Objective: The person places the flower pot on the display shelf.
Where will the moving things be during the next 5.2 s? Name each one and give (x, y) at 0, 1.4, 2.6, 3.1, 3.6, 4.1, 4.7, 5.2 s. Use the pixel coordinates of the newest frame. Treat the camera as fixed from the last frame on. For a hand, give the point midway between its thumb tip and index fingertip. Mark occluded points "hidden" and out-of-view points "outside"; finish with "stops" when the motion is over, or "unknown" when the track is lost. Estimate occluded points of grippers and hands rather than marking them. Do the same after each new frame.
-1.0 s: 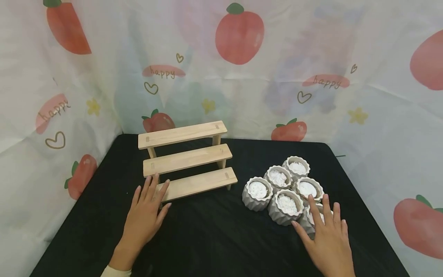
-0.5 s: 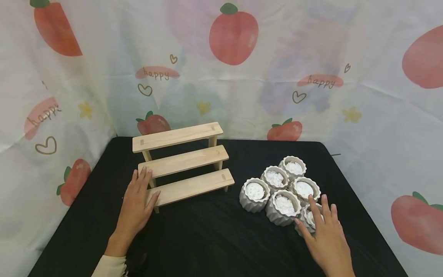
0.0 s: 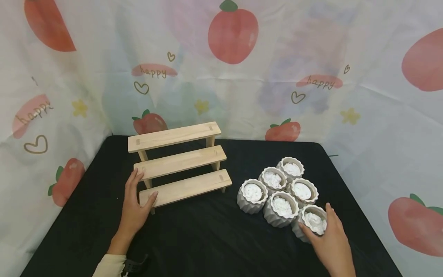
white ribbed flower pot: (311, 223) (321, 223) (302, 181) (267, 163) (248, 142) (232, 132) (210, 127) (205, 122)
right hand: (321, 213) (330, 218) (308, 176) (276, 157) (258, 135) (241, 125) (218, 119) (213, 114)

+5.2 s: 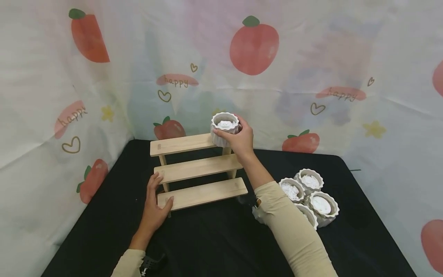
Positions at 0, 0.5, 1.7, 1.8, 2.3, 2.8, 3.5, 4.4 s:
right hand: (231, 122) (230, 120) (239, 123) (242, 125) (258, 152) (279, 193) (310, 212) (318, 219)

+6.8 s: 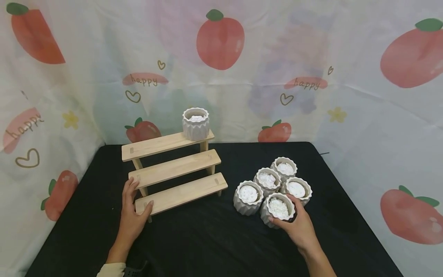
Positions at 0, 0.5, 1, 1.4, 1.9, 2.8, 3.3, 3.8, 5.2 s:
white ribbed flower pot: (278, 210) (278, 213) (282, 207) (278, 198) (267, 188) (243, 166) (218, 157) (196, 152) (179, 146)
right hand: (285, 205) (285, 207) (290, 202) (286, 192) (276, 181) (251, 160) (226, 149) (205, 143) (186, 137)

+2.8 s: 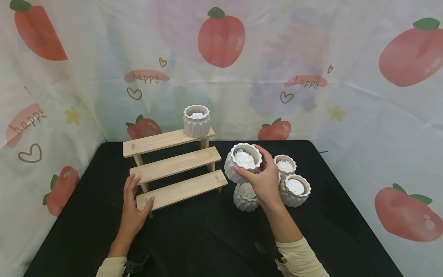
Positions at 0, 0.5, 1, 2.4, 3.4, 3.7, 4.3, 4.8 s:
white ribbed flower pot: (243, 162) (219, 153) (198, 148) (181, 143) (171, 138) (169, 137) (165, 133) (163, 130)
right hand: (251, 157) (227, 146) (206, 140) (187, 134) (180, 130) (178, 129) (177, 124) (176, 121)

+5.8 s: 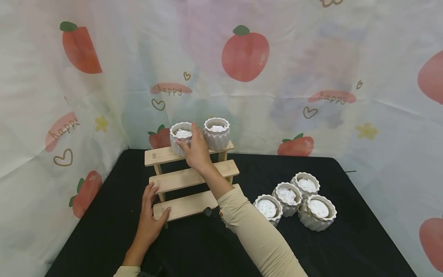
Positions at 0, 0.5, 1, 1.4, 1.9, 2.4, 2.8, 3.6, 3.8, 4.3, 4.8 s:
right hand: (194, 131) (197, 135) (206, 147) (213, 155) (234, 163) (258, 177) (269, 187) (294, 203) (308, 204) (335, 200) (328, 204)

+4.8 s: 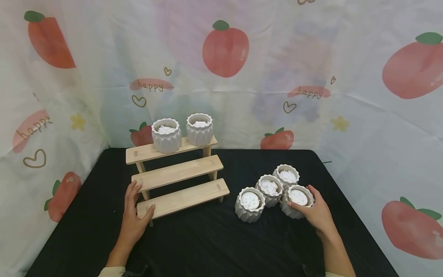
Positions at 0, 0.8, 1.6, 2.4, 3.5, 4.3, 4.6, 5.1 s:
white ribbed flower pot: (298, 202) (298, 201) (305, 200) (301, 184) (262, 172) (234, 165) (228, 162) (218, 161)
right hand: (307, 193) (302, 197) (311, 193) (305, 177) (268, 165) (241, 157) (235, 156) (224, 155)

